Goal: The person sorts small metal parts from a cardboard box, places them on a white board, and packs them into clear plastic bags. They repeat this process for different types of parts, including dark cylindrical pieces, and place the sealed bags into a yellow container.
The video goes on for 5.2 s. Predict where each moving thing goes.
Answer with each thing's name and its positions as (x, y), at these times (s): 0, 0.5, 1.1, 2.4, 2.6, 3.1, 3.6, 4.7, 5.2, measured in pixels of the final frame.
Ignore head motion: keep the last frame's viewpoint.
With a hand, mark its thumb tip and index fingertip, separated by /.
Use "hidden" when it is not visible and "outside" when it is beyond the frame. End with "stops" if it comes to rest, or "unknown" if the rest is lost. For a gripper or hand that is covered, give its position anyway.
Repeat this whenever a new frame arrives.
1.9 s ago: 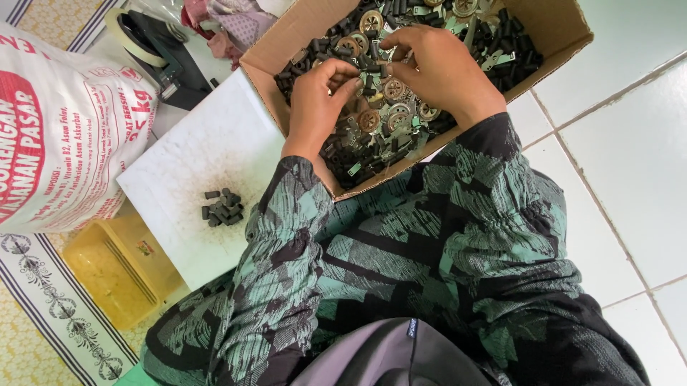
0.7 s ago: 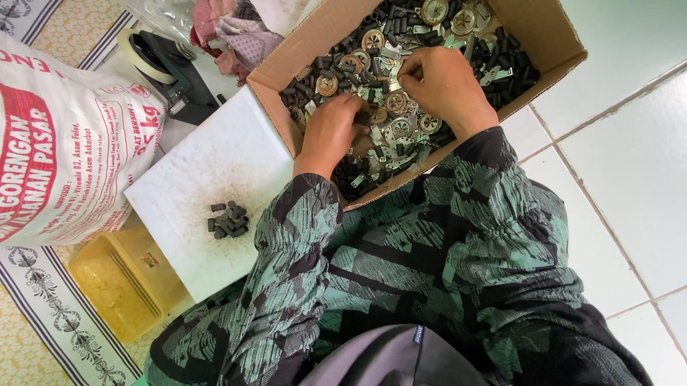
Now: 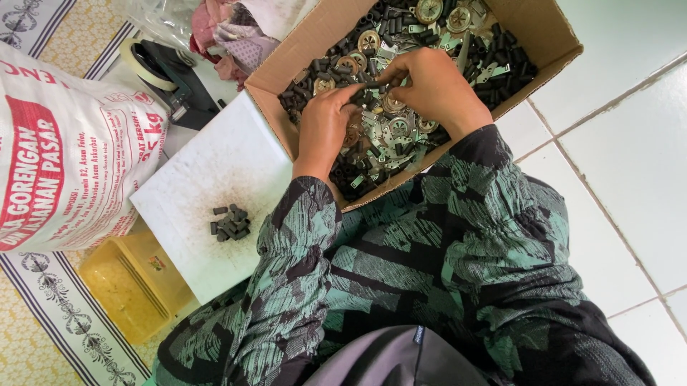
small dark cylindrical piece: (369, 84) (366, 91) (365, 98) (240, 236) (218, 234) (219, 229) hidden hidden hidden
small dark cylindrical piece: hidden hidden hidden (198, 225) (205, 227) (217, 225) hidden hidden hidden
left hand: (352, 109)/(364, 83) (370, 104)/(362, 88) (366, 106)/(359, 99) (200, 230)/(198, 219) (206, 231)/(205, 220) (209, 230)/(214, 217) (208, 228)/(212, 216) (117, 285)/(126, 275) (141, 323)/(129, 316)
right hand: (391, 93)/(381, 84) (387, 96)/(376, 89) (371, 102)/(370, 100) (243, 244)/(236, 231) (225, 238)/(213, 230) (226, 223)/(210, 220) (227, 210)/(213, 210) (239, 215)/(230, 204) (191, 297)/(171, 290)

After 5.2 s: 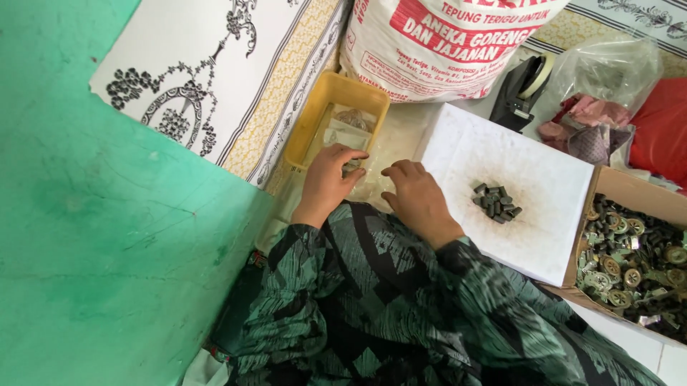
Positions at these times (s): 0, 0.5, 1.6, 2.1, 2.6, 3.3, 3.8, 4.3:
clear plastic bag: (382, 172) (388, 155) (488, 236) (545, 290) (559, 307) (569, 338) (618, 363) (616, 358)
left hand: (362, 167)/(367, 154) (363, 176)/(365, 162) (449, 202)/(440, 171) (511, 249)/(503, 233) (492, 266)/(487, 263) (553, 340)/(549, 349) (590, 351)/(577, 343) (606, 363)/(603, 334)
right hand: (387, 194)/(386, 174) (386, 182)/(387, 183) (495, 227)/(481, 209) (603, 328)/(592, 318) (655, 336)/(644, 339) (565, 354)/(568, 348) outside (599, 373)/(598, 370)

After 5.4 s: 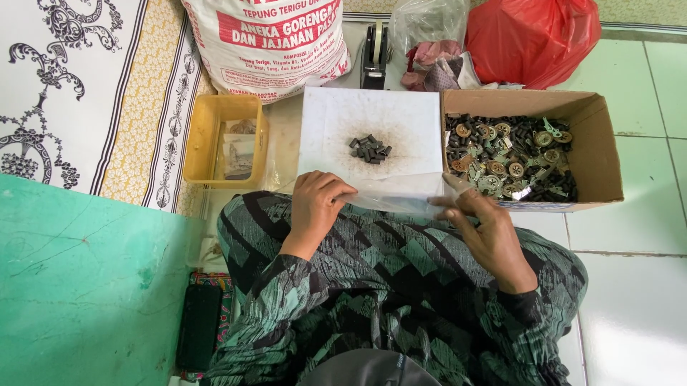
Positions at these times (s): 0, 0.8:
clear plastic bag: (397, 194) (324, 143)
left hand: (349, 194)/(354, 192) (283, 157)/(283, 150)
right hand: (450, 210)/(441, 180) (342, 150)/(355, 152)

